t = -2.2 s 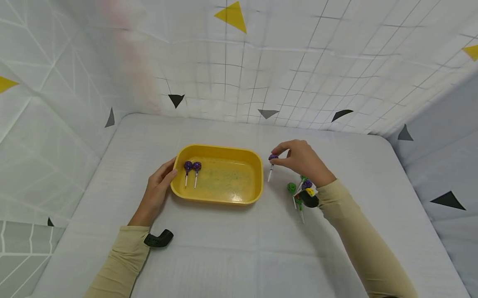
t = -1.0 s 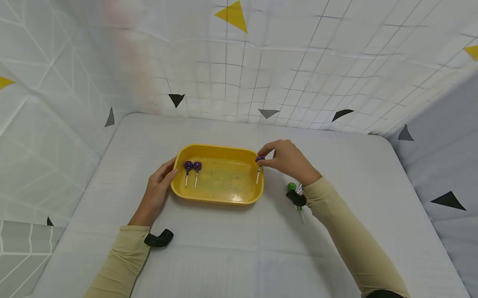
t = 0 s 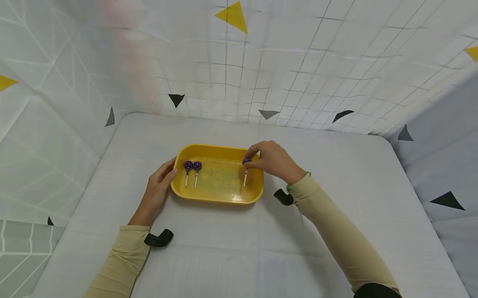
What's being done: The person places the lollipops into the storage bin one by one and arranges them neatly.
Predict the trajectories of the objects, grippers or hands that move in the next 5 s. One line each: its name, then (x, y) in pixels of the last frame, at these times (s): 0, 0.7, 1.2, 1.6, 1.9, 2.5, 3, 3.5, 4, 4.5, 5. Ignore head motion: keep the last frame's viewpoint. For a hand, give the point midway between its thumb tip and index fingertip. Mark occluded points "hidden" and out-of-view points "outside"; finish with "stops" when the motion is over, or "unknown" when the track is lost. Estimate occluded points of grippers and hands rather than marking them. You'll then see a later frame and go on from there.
purple lollipop: (246, 165) (238, 163) (232, 163) (228, 163) (223, 163) (217, 167) (212, 170) (208, 170) stops
right hand: (249, 165) (240, 163) (235, 163) (230, 162) (225, 163) (219, 165) (213, 168) (210, 168) stops

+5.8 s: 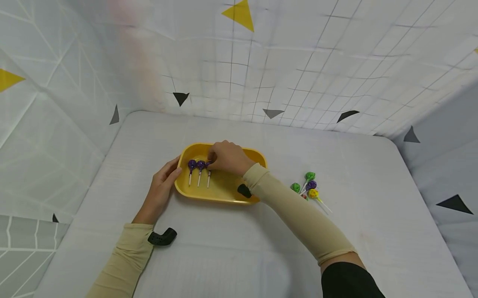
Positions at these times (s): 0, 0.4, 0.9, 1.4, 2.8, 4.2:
right hand: (213, 166) (215, 164) (220, 158) (235, 155) (276, 163) (313, 180)

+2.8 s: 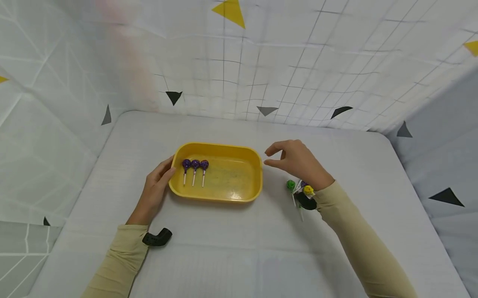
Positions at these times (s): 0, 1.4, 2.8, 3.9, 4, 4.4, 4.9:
purple lollipop: (304, 184) (304, 184) (305, 182) (303, 181) (303, 180) (299, 178) (293, 175)
right hand: (270, 160) (307, 177) (310, 182) (309, 178) (309, 178) (305, 177) (298, 173)

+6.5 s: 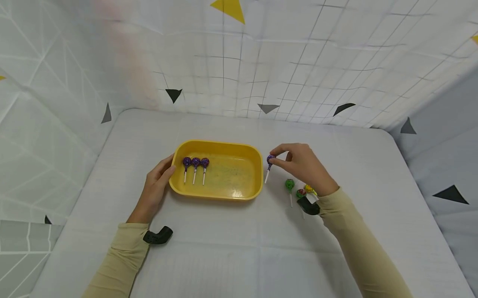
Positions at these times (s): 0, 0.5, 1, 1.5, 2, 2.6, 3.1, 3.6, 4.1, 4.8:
purple lollipop: (270, 162) (263, 163) (256, 162) (249, 162) (244, 162) (237, 162) (231, 161) (225, 161) (219, 163) (214, 166)
right hand: (274, 160) (266, 160) (259, 161) (253, 161) (247, 161) (240, 161) (234, 160) (228, 160) (222, 161) (217, 161)

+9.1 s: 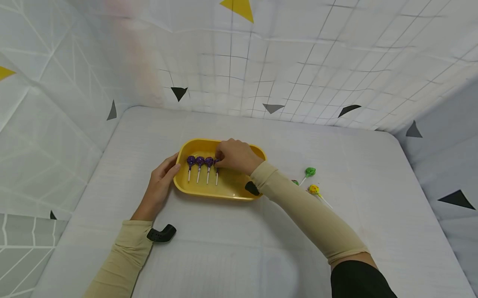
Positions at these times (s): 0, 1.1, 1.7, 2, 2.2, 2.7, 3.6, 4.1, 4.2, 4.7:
right hand: (221, 164) (233, 156) (247, 154) (256, 155) (262, 155) (278, 163) (295, 180) (297, 186) stops

